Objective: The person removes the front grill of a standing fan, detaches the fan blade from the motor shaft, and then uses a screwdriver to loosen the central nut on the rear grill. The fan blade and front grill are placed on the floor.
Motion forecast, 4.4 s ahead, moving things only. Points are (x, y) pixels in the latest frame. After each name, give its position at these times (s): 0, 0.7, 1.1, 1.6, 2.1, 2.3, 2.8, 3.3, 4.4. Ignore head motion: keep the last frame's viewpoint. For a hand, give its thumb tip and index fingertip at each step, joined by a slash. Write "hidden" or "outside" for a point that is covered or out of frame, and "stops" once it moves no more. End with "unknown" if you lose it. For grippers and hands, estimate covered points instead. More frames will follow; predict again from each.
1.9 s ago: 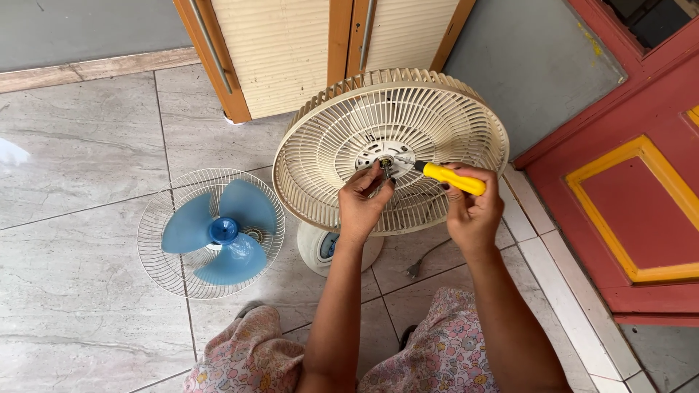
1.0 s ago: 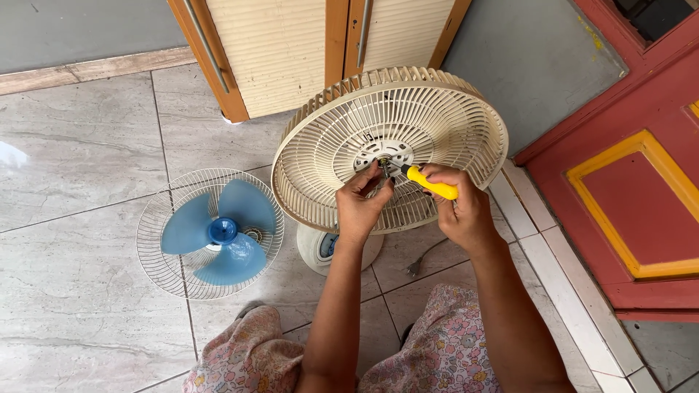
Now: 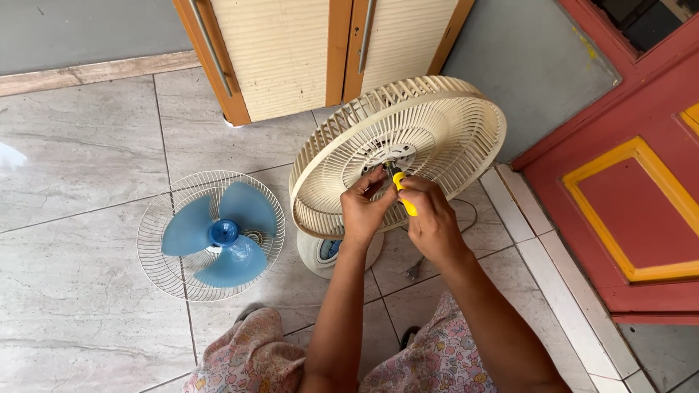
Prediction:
yellow-handled screwdriver: (401, 184) (435, 185) (413, 197) (443, 186) (415, 191) (426, 183) (437, 187) (447, 187) (441, 185)
left hand: (396, 187)/(379, 167) (394, 186)/(383, 168) (395, 187)/(385, 168) (390, 192)/(380, 170) (390, 187)/(386, 169) (388, 187)/(384, 173) (385, 182)/(383, 173) (388, 182)/(383, 175) (381, 180)/(384, 180)
right hand: (413, 207)/(405, 193) (445, 195)/(455, 187) (423, 215)/(422, 209) (453, 195)/(464, 181) (425, 203)/(428, 196) (434, 194)/(441, 182) (446, 194)/(454, 181) (455, 195)/(465, 182) (454, 190)/(459, 180)

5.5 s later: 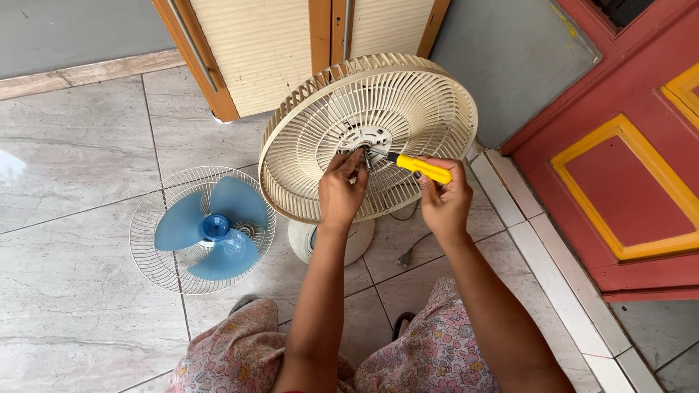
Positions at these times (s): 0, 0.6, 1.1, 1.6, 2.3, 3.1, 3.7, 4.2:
yellow-handled screwdriver: (411, 164) (414, 160) (409, 157) (418, 157) (406, 156) (409, 143) (412, 153) (418, 153)
right hand: (421, 173)/(429, 160) (425, 169)/(438, 157) (422, 164)/(433, 149) (428, 165)/(444, 151) (418, 164)/(429, 152) (421, 149)/(437, 122) (426, 157)/(436, 126) (429, 159)/(446, 132)

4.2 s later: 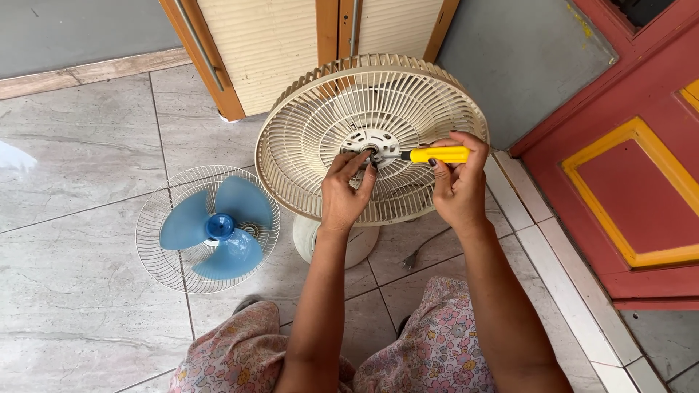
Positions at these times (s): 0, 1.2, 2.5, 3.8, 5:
yellow-handled screwdriver: (424, 155) (421, 157) (408, 166) (428, 171) (412, 172)
right hand: (435, 161)/(452, 134) (432, 162)/(450, 140) (418, 177)/(433, 169) (443, 179)/(455, 170) (424, 181)/(437, 175)

